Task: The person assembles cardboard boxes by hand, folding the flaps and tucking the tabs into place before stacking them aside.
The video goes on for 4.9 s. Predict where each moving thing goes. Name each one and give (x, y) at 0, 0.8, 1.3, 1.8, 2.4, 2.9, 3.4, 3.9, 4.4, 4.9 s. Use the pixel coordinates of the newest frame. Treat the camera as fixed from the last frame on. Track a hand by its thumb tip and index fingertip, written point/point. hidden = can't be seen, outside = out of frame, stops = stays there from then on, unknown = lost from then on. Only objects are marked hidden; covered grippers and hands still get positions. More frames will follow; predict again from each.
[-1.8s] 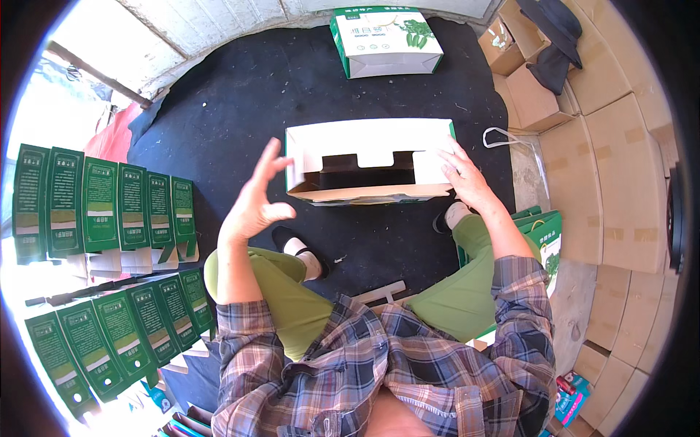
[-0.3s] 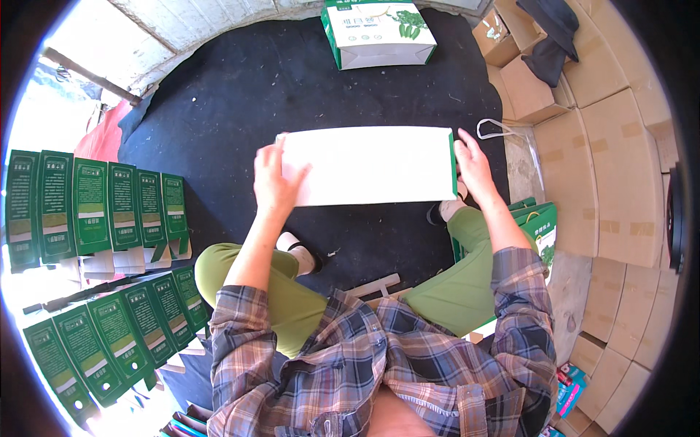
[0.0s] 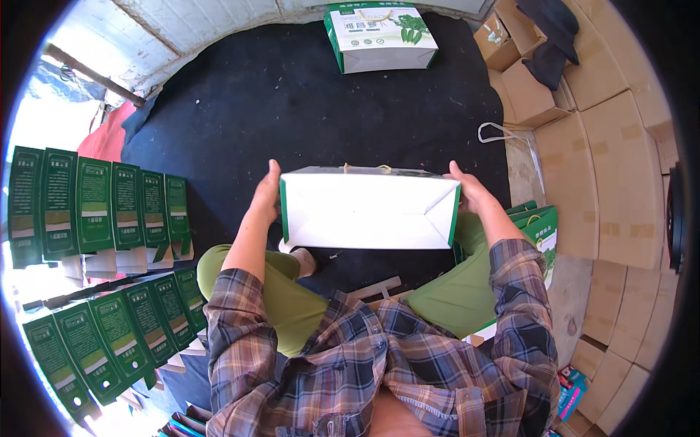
green and white cardboard gift box: (370, 208) (362, 162) (364, 173) (367, 172) (363, 173) (363, 172) (363, 172) (365, 171) (372, 167) (314, 122)
left hand: (276, 158)/(284, 170) (275, 175)/(285, 174) (288, 178)/(289, 173) (307, 185)/(301, 165) (308, 183)/(307, 163) (324, 206)/(325, 170) (323, 205)/(326, 171) (330, 205)/(328, 165) (343, 197)/(347, 163) (302, 161)/(269, 131)
right hand: (451, 159)/(440, 178) (447, 167)/(439, 162) (442, 176)/(442, 167) (439, 158)/(433, 154) (427, 194)/(422, 161) (425, 194)/(420, 162) (427, 194)/(421, 163) (425, 198)/(415, 160) (428, 193)/(421, 163) (449, 160)/(444, 135)

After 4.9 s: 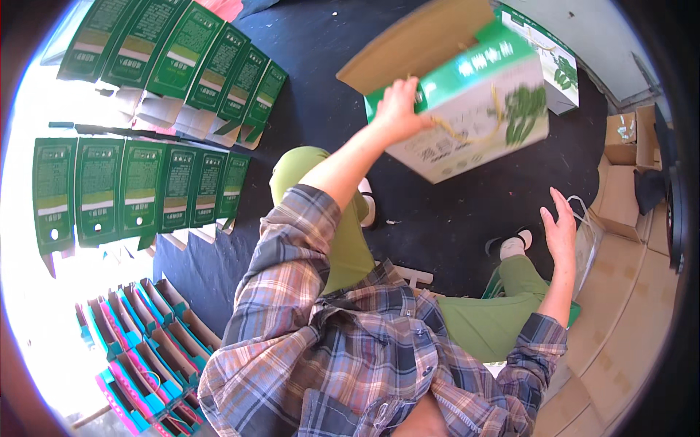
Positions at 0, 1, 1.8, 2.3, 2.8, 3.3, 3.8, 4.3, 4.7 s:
green and white cardboard gift box: (457, 96) (284, 197) (271, 204) (249, 207) (250, 196) stops
green and white cardboard gift box: (569, 320) (569, 320) (569, 320) (569, 320) (536, 352) (537, 356) (577, 385) (628, 255) (569, 143)
left hand: (430, 122)/(413, 77) (282, 223)/(290, 222) (266, 232)/(275, 229) (251, 221)/(247, 221) (346, 83)/(345, 64) (415, 143)/(429, 132) (430, 153)/(445, 141) (404, 98)/(408, 87) (327, 39)/(333, 41)
right hand: (546, 208)/(554, 185) (523, 204)/(527, 183) (581, 235)/(588, 220) (516, 319)/(518, 317) (471, 330)/(471, 327) (484, 349)/(483, 341) (562, 362)/(561, 357) (606, 265)/(606, 249) (593, 217)/(591, 196)

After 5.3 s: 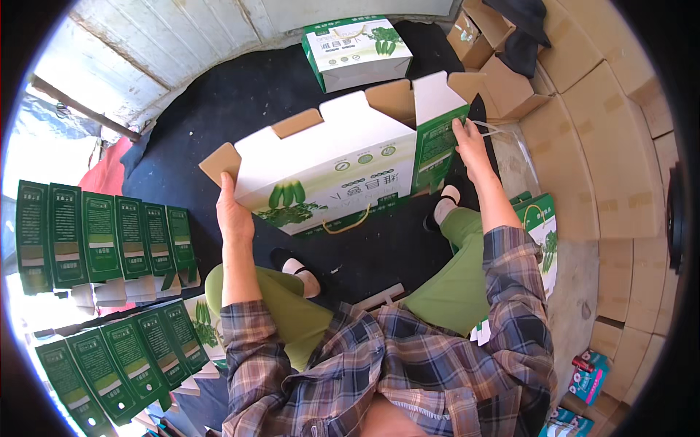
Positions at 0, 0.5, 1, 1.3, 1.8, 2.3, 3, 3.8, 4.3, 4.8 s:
green and white cardboard gift box: (345, 158) (364, 175) (381, 174) (384, 169) (351, 166) (352, 177) (361, 184) (343, 192) (348, 186) (349, 183)
left hand: (220, 172)/(235, 164) (271, 187)/(265, 175) (299, 201)/(296, 197) (295, 195)/(294, 188) (237, 181)/(238, 173) (235, 185)/(227, 149) (298, 222)/(287, 184) (234, 187)/(234, 165) (314, 212)/(295, 176) (320, 220)/(311, 185)
right hand: (455, 115)/(453, 113) (445, 124)/(461, 113) (440, 137)/(467, 107) (451, 133)/(471, 111) (453, 150)/(452, 118) (441, 169)/(435, 157) (440, 180)/(435, 161) (418, 185)/(409, 154) (417, 174)/(407, 152) (404, 202)/(395, 164)

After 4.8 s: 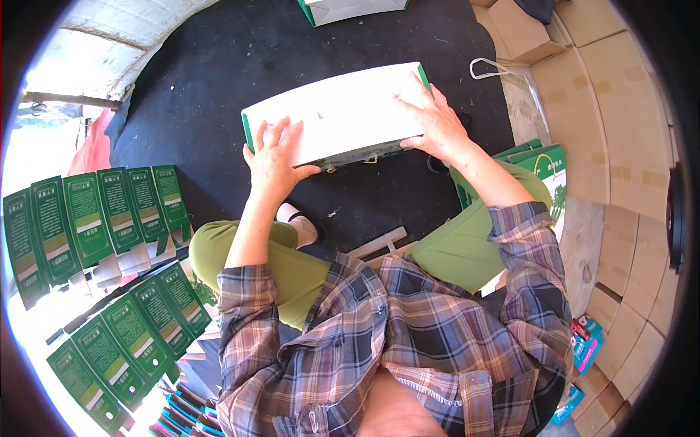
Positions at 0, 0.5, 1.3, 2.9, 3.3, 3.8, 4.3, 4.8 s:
green and white cardboard gift box: (339, 117) (339, 118) (355, 164) (354, 142) stops
left hand: (311, 162)/(299, 124) (312, 166)/(303, 133) (259, 136)/(275, 139) (279, 159)/(271, 143) (298, 190)/(285, 152) (291, 162)/(286, 143) (311, 186)/(309, 145) (314, 182)/(313, 140)
right hand: (407, 140)/(395, 97) (408, 143)/(397, 114) (433, 96)/(426, 122) (434, 123)/(426, 112) (424, 117)/(421, 114) (422, 157)/(411, 122) (420, 158)/(406, 124) (421, 158)/(403, 124)

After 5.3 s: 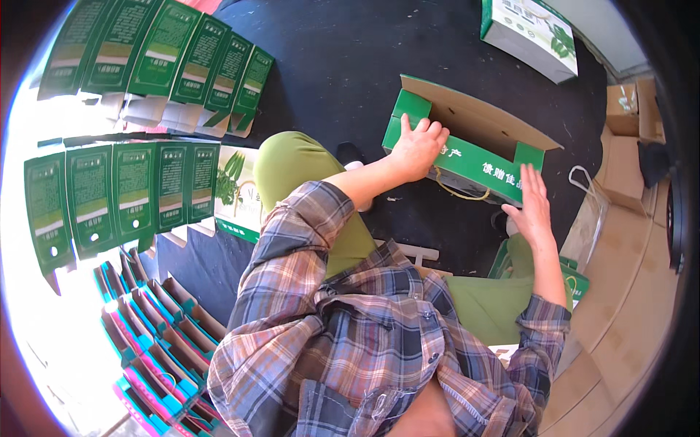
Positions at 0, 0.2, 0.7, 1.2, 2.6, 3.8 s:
green and white cardboard gift box: (238, 194) (238, 194) (238, 194) (238, 194) (238, 194) (260, 189)
green and white cardboard gift box: (468, 142) (458, 112) (405, 33) (312, 68) (290, 90) (303, 82)
left hand: (426, 158)/(443, 128) (426, 139)/(425, 98) (363, 32)/(367, 41) (305, 88)/(315, 91) (318, 134)/(299, 124) (317, 183)/(316, 161)
right hand: (512, 206)/(525, 163) (535, 188)/(550, 154) (529, 189)/(535, 159) (517, 190)/(519, 162) unknown

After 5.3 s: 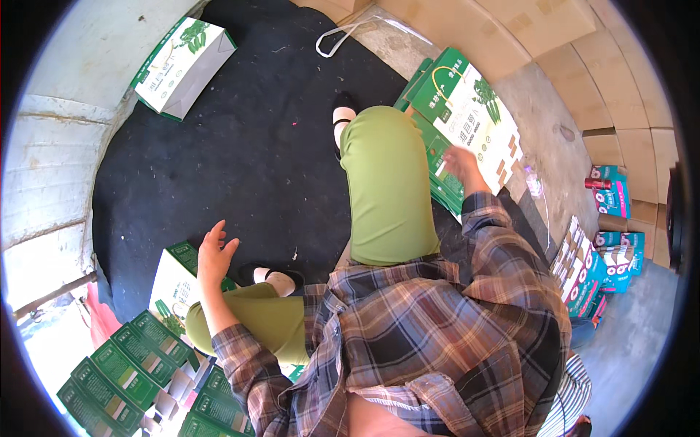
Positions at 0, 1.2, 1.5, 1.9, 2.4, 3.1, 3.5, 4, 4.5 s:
green and white cardboard gift box: (465, 131) (488, 116) (460, 84) (283, 62) (167, 188) (215, 180) (214, 171) (219, 173) (221, 174)
left hand: (234, 240)/(222, 218) (239, 234)/(226, 212) (233, 231)/(219, 209) (173, 227)/(161, 216) (118, 280)/(121, 271) (149, 244)/(146, 241) (161, 237)/(155, 234) (191, 220)/(164, 202) (183, 212)/(148, 205)
right hand: (451, 142)/(448, 142) (507, 125)/(500, 123) (487, 97)/(480, 94) (347, 52)/(337, 44) (248, 88)/(238, 85) (277, 68)/(314, 25) (293, 80)/(282, 47) (284, 84)/(259, 59) (283, 81)/(259, 55)

